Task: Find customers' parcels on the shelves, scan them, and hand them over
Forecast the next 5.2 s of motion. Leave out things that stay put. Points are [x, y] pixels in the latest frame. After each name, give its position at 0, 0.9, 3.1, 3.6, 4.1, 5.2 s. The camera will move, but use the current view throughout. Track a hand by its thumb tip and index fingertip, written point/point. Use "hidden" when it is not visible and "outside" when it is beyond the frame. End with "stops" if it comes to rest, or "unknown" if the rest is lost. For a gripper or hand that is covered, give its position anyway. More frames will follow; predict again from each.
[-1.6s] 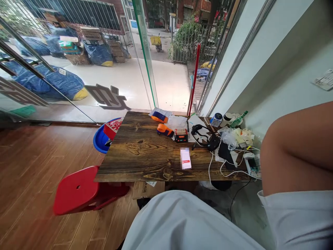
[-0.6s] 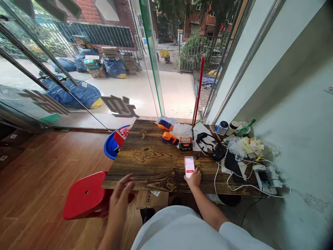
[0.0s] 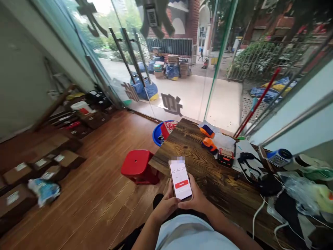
smartphone: [181, 180] outside hidden hidden hidden hidden
left hand: [180, 202]/[175, 174] outside unknown
right hand: [178, 206]/[183, 175] outside unknown

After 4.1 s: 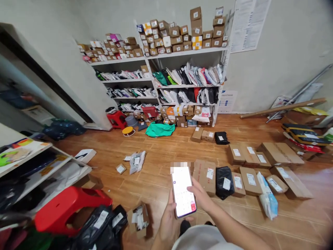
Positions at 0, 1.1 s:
smartphone: [183, 190] [172, 122]
left hand: [176, 201]/[174, 185] [168, 124]/[169, 123]
right hand: [188, 189]/[183, 182] [171, 122]/[172, 121]

